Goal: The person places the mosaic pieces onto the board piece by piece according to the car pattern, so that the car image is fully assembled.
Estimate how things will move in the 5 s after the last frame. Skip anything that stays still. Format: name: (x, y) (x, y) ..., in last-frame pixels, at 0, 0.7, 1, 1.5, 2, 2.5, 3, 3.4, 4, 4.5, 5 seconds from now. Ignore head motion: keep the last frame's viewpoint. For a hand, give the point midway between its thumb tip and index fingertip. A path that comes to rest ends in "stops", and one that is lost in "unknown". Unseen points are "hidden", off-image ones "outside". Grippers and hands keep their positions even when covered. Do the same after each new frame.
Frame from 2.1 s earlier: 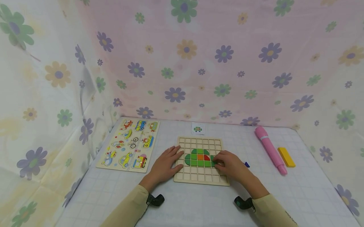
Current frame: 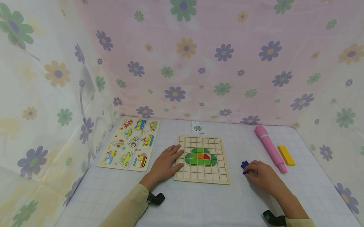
blue semicircle mosaic piece: (245, 173) (243, 171) (240, 167) (230, 164) (220, 163) (212, 165) (208, 168) stops
right hand: (248, 176) (247, 174) (244, 170) (234, 167) (223, 166) (215, 169) (211, 172) (210, 173) (210, 173) (212, 171) (231, 162)

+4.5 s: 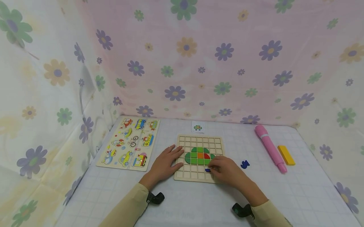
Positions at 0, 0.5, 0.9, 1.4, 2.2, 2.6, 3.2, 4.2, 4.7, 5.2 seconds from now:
blue semicircle mosaic piece: (243, 166) (243, 166) (243, 166) (244, 167) (239, 170) (239, 171) (238, 171) (231, 164) (223, 161) (216, 162)
right hand: (212, 171) (231, 162) (244, 161) (248, 166) (244, 172) (242, 173) (239, 174) (235, 166) (227, 164) (220, 164)

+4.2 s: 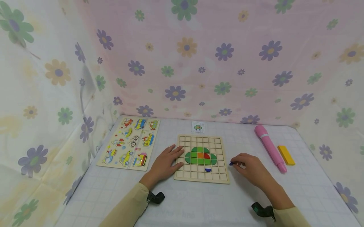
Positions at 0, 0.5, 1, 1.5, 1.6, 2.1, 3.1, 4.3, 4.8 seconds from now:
blue semicircle mosaic piece: (231, 164) (223, 161) (216, 162) (211, 164) (210, 164) (208, 166) stops
right hand: (235, 166) (227, 163) (220, 164) (214, 166) (213, 167) (211, 169) (211, 169) (248, 161) (251, 166)

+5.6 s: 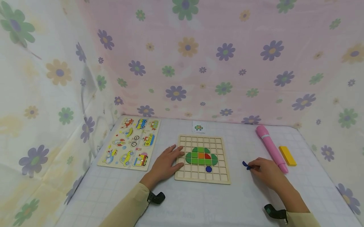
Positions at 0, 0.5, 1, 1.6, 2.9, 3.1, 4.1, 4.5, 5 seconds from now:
blue semicircle mosaic piece: (249, 168) (249, 168) (238, 162) (222, 159) (200, 163) (197, 165) (194, 167) stops
right hand: (253, 170) (253, 170) (243, 164) (226, 161) (204, 165) (201, 167) (198, 168) (209, 162) (235, 159)

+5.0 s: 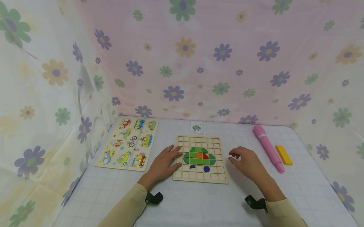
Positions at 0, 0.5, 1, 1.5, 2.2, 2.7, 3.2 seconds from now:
blue semicircle mosaic piece: (242, 163) (242, 163) (242, 162) (240, 161) (226, 156) (209, 162) (194, 169)
right hand: (233, 158) (246, 161) (245, 166) (243, 164) (229, 159) (212, 165) (197, 172)

